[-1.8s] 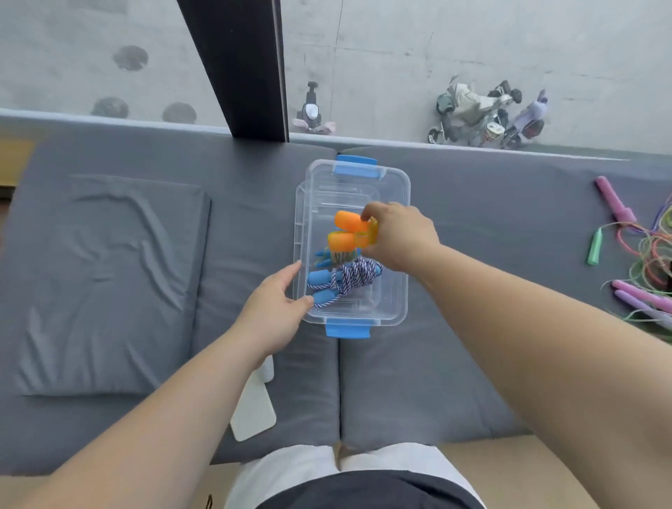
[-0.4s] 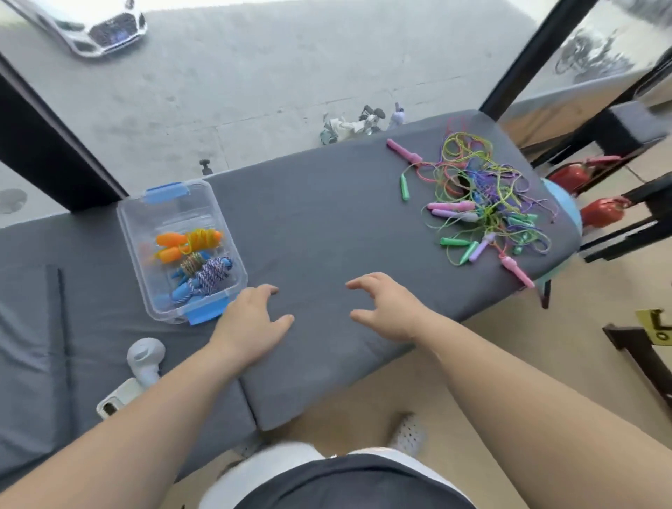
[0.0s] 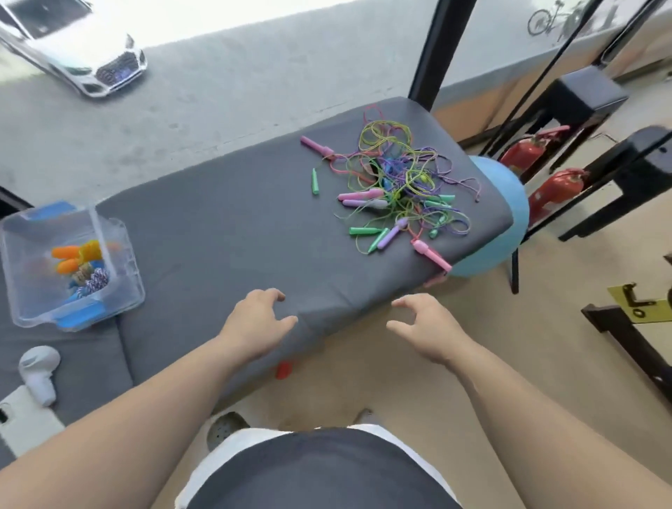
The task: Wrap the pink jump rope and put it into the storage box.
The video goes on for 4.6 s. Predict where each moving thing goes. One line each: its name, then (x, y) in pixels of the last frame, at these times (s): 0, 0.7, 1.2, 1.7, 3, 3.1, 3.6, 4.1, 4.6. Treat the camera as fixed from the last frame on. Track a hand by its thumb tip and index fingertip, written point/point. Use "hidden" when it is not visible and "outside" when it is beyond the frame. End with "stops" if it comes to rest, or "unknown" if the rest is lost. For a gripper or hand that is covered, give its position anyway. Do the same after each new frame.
pink jump rope: (397, 218) (397, 218) (397, 218) (429, 262) (423, 217) (420, 208) (418, 132) (371, 122) (446, 132)
left hand: (294, 315)/(283, 297) (409, 265)/(392, 260) (433, 226)/(416, 229) (434, 240)/(423, 250) (467, 212)/(456, 200) (449, 195)/(446, 189) (508, 60)/(502, 59) (445, 57)/(446, 58) (506, 85)/(498, 81)
right hand: (390, 327)/(393, 307) (487, 274)/(484, 268) (479, 236)/(473, 235) (453, 255)/(448, 259) (473, 172)/(459, 163) (479, 156)/(463, 149) (458, 135)/(455, 133) (482, 62)/(483, 73) outside

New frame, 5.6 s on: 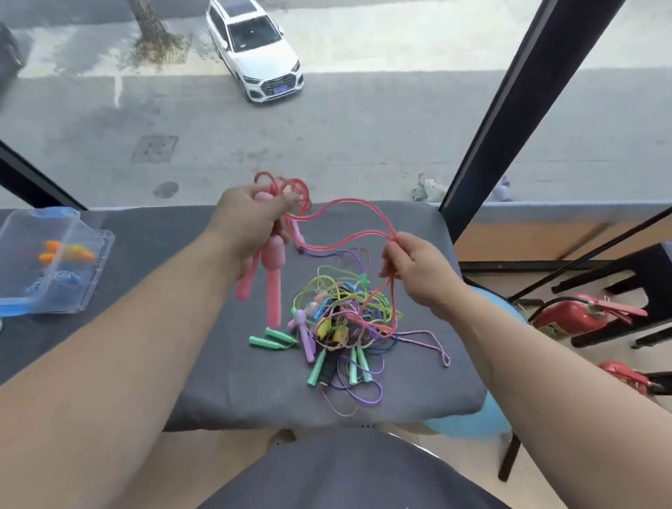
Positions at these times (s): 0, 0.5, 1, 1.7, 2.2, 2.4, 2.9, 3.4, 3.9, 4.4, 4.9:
pink jump rope: (273, 249) (269, 310) (294, 316) (323, 307) (310, 313) (320, 326) (308, 296) (294, 282) (282, 276) (273, 268) (270, 270)
left hand: (296, 199)/(289, 205) (291, 286)/(294, 281) (303, 278)/(311, 266) (353, 292)/(337, 269) (333, 325)/(337, 293) (324, 340)/(334, 318) (309, 313)/(314, 298) (322, 271)/(305, 262) (302, 255)/(286, 248) (300, 236)/(283, 234) (290, 254)/(271, 235)
right hand: (389, 245)/(386, 263) (424, 82)/(403, 104) (322, 291)/(327, 284) (329, 307)/(326, 319) (339, 324)/(353, 309) (347, 322)/(326, 263) (343, 296)/(358, 307) (310, 300)/(321, 304) (306, 304)/(319, 308) (299, 308)/(303, 264) (299, 309)/(325, 297)

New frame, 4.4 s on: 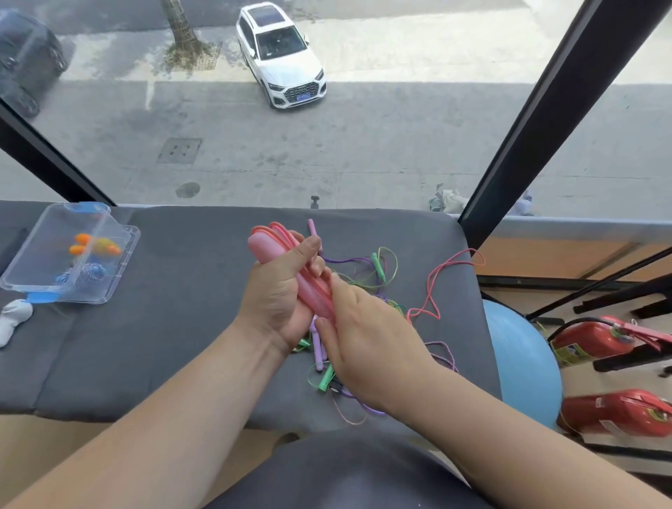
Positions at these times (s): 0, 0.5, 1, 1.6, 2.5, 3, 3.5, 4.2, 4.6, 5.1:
pink jump rope: (295, 271) (291, 273) (292, 274) (323, 318) (332, 316) (331, 330) (346, 318) (352, 322) (343, 324) (349, 335)
left hand: (322, 241)/(306, 238) (312, 258)/(294, 239) (315, 267)/(315, 240) (329, 350)/(329, 293) (340, 333)/(333, 315) (350, 351)/(331, 346) (345, 324)/(338, 305) (343, 344)/(335, 329) (335, 348)/(333, 338) (352, 360)/(342, 349)
right hand: (318, 312)/(324, 268) (317, 313)/(344, 302) (312, 319)/(332, 308) (352, 323)/(358, 309) (364, 308)/(364, 268) (369, 328)/(357, 306) (368, 318)/(364, 297) (356, 329)/(385, 309) (369, 326)/(368, 281) (370, 322)/(370, 305)

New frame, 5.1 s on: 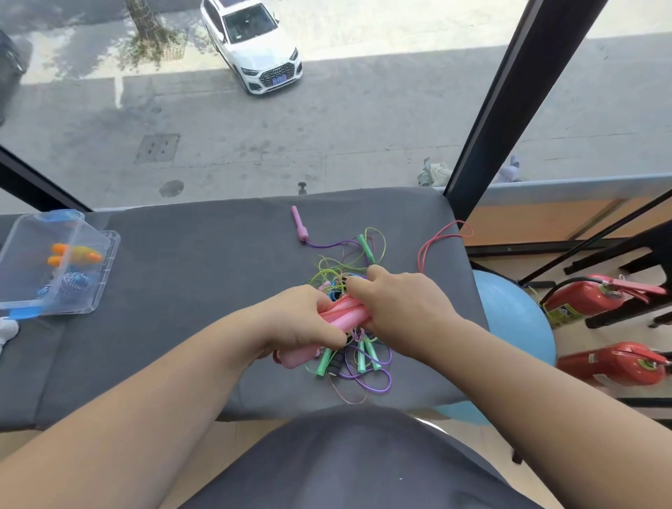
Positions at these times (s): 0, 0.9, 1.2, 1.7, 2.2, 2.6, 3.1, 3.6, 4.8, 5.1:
pink jump rope: (334, 320) (350, 327) (350, 339) (341, 336) (344, 322) (341, 294) (337, 291) (345, 345) (350, 279) (361, 333)
left hand: (338, 345)/(328, 335) (328, 334)/(337, 317) (328, 360)/(342, 332) (325, 355)/(343, 323) (336, 344)/(335, 313) (326, 319)/(316, 294) (316, 318)/(311, 292) (307, 364)/(313, 335) (327, 326)/(318, 292) (317, 357)/(322, 328)
right hand: (355, 304)/(353, 287) (354, 330)/(373, 312) (350, 328)/(381, 329) (346, 324)/(358, 325) (358, 298)/(373, 302) (374, 290)/(399, 295) (382, 294)/(398, 302) (370, 295)/(379, 293) (382, 293)/(395, 301) (376, 314)/(379, 313)

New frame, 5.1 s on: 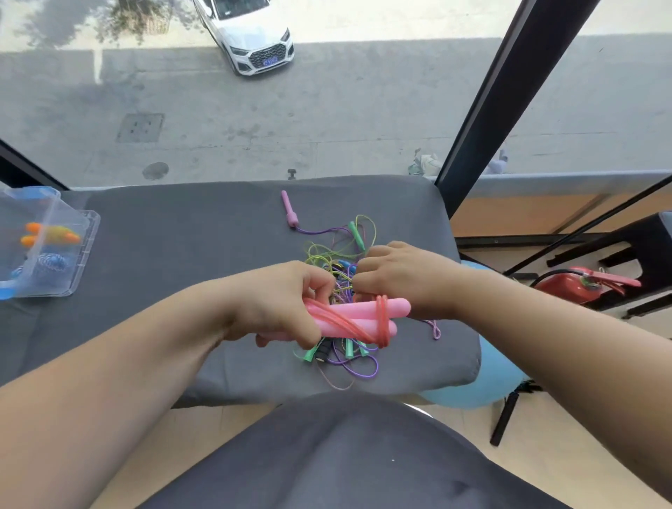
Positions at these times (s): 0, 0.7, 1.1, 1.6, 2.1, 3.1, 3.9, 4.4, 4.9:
pink jump rope: (351, 320) (323, 260) (339, 246) (352, 314) (328, 283) (345, 260) (338, 293) (338, 258) (336, 242)
left hand: (306, 342)/(312, 314) (303, 297)/(285, 270) (328, 298)/(309, 267) (309, 339)/(312, 309) (307, 304)/(294, 285) (313, 302)/(310, 266) (309, 306)/(309, 284) (323, 292)/(312, 270) (319, 292)/(309, 258)
right hand: (366, 302)/(369, 300) (351, 283)/(369, 290) (365, 263)/(371, 271) (372, 297)/(374, 292) (348, 270)/(364, 275) (363, 278)/(368, 288) (358, 260)/(364, 267) (358, 273)/(352, 267) (372, 265)/(365, 260)

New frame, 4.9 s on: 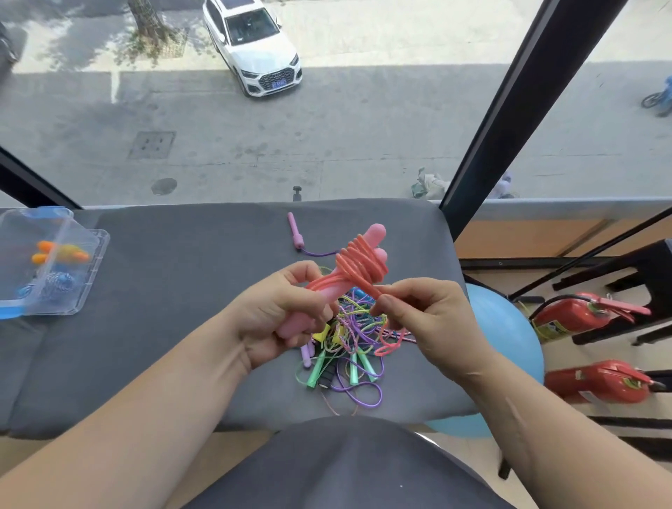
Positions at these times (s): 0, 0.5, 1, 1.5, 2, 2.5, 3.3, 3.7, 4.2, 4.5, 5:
pink jump rope: (345, 274) (351, 313) (348, 342) (351, 327) (349, 299) (357, 295) (363, 298) (372, 359) (336, 306) (341, 266) (358, 253)
left hand: (328, 325)/(318, 289) (315, 352)/(318, 316) (314, 353)/(317, 326) (335, 323)/(336, 314) (333, 321)/(330, 296) (342, 327)/(334, 303) (335, 341)/(331, 299) (333, 372)/(338, 337) (320, 319)/(312, 301) (329, 299)/(304, 277) (346, 300)/(322, 269)
right hand: (381, 297)/(374, 291) (367, 316)/(368, 316) (341, 308)/(357, 309) (356, 299)/(358, 313) (370, 279)/(354, 280) (368, 299)/(350, 298) (370, 329)/(375, 330) (370, 341)/(375, 339) (346, 287)/(353, 302) (358, 291)/(347, 277) (371, 292)/(368, 301)

